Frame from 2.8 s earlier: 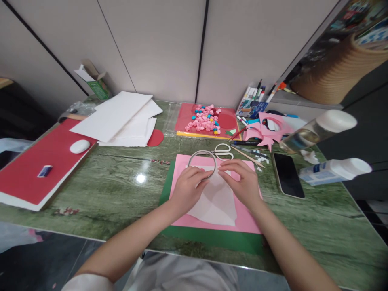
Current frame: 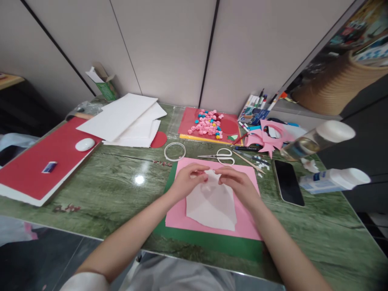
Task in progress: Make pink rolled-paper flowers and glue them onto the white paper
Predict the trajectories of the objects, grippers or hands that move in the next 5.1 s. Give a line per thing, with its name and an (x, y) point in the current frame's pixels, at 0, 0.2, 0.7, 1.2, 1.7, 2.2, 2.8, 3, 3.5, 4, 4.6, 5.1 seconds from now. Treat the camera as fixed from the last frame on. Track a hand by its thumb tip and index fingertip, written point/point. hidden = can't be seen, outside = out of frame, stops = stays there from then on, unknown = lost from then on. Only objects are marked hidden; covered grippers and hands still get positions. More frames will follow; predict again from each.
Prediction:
pink rolled-paper flower: hidden hidden hidden hidden hidden hidden (191, 130) (195, 129) (208, 143) (210, 173) (208, 176) (209, 176)
small piece of white tape: (211, 172) (211, 174) (208, 173) (205, 176) (212, 180) (215, 183) (229, 171) (234, 165) (238, 166) (213, 176) stops
left hand: (205, 175)/(209, 168) (209, 178)/(213, 175) (207, 175)/(209, 178) (204, 178)/(206, 178) (209, 182)/(207, 182) (212, 184)/(213, 185) (193, 151)/(199, 148) (192, 137)/(197, 133) (206, 143)/(205, 141) (210, 176)/(207, 171) (209, 179)/(209, 175) (208, 180)/(209, 175)
right hand: (222, 179)/(216, 172) (220, 181)/(209, 173) (220, 183)/(208, 173) (220, 185)/(206, 177) (218, 182)/(219, 182) (219, 185)/(222, 185) (231, 177)/(231, 176) (235, 176)/(234, 170) (240, 170)/(244, 162) (223, 180)/(222, 168) stops

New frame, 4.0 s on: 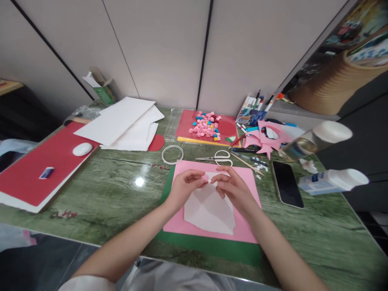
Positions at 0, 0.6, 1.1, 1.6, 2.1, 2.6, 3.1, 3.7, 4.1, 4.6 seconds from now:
pink rolled-paper flower: (206, 177) (204, 180) (205, 180) (205, 181) (206, 182) (206, 182) (202, 180) (201, 182) (201, 178) (197, 179)

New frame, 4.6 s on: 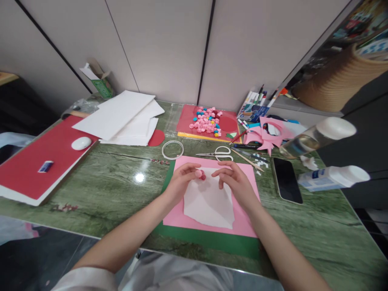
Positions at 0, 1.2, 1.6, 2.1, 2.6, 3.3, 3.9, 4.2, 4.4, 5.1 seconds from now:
pink rolled-paper flower: (198, 174) (207, 184) (209, 180) (206, 179) (206, 179) (209, 180) (206, 177) stops
left hand: (201, 174)/(200, 166) (211, 185)/(209, 178) (211, 186)/(210, 177) (208, 182)/(208, 175) (208, 181)/(207, 174) (208, 182)/(209, 177) (206, 177)/(204, 174) stops
right hand: (221, 174)/(221, 166) (212, 180)/(213, 173) (214, 178)/(214, 177) (211, 181)/(209, 179) (211, 181)/(208, 180) (211, 181)/(210, 181) (212, 180)/(209, 178) stops

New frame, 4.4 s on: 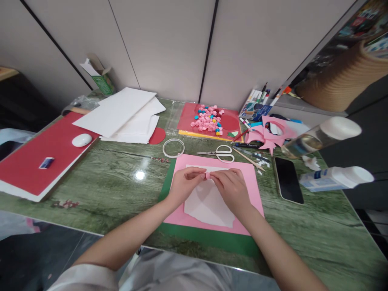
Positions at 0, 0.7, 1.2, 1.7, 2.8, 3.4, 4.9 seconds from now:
left hand: (206, 176)/(207, 172) (206, 176)/(206, 171) (207, 176)/(206, 172) (207, 177)/(207, 172) (207, 180)/(207, 171) (203, 175)/(204, 168) (199, 167)/(201, 170)
right hand: (214, 178)/(211, 177) (213, 178)/(211, 176) (214, 178)/(211, 176) (216, 178)/(213, 177) (214, 174)/(212, 178) (265, 162)/(264, 160) (219, 171)/(217, 172)

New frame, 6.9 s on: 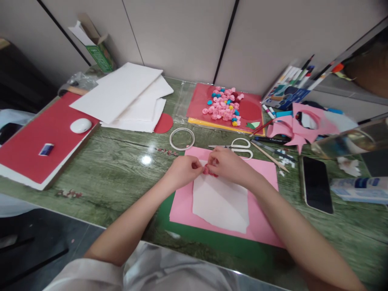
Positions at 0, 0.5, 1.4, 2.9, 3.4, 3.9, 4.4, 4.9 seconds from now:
left hand: (203, 169)/(201, 173) (205, 169)/(201, 173) (209, 170)/(204, 172) (209, 171)/(205, 171) (208, 171)/(204, 172) (203, 188)/(213, 176) (204, 196)/(210, 180) (205, 196)/(211, 182)
right hand: (212, 166)/(213, 168) (223, 174)/(223, 177) (219, 176)/(220, 178) (220, 177)/(220, 178) (219, 176)/(220, 179) (235, 166)/(235, 169) (231, 167)/(231, 171) (229, 168)/(230, 171)

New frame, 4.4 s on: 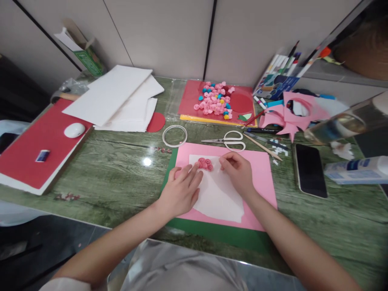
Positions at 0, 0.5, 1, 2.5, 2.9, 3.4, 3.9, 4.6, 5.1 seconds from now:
right hand: (221, 160)/(222, 163) (220, 161)/(221, 163) (217, 162)/(217, 163) (213, 166)/(205, 165) (214, 166)/(205, 166) (214, 166)/(206, 166) (214, 165)/(206, 163) (205, 160)/(205, 160) (204, 162)/(205, 158)

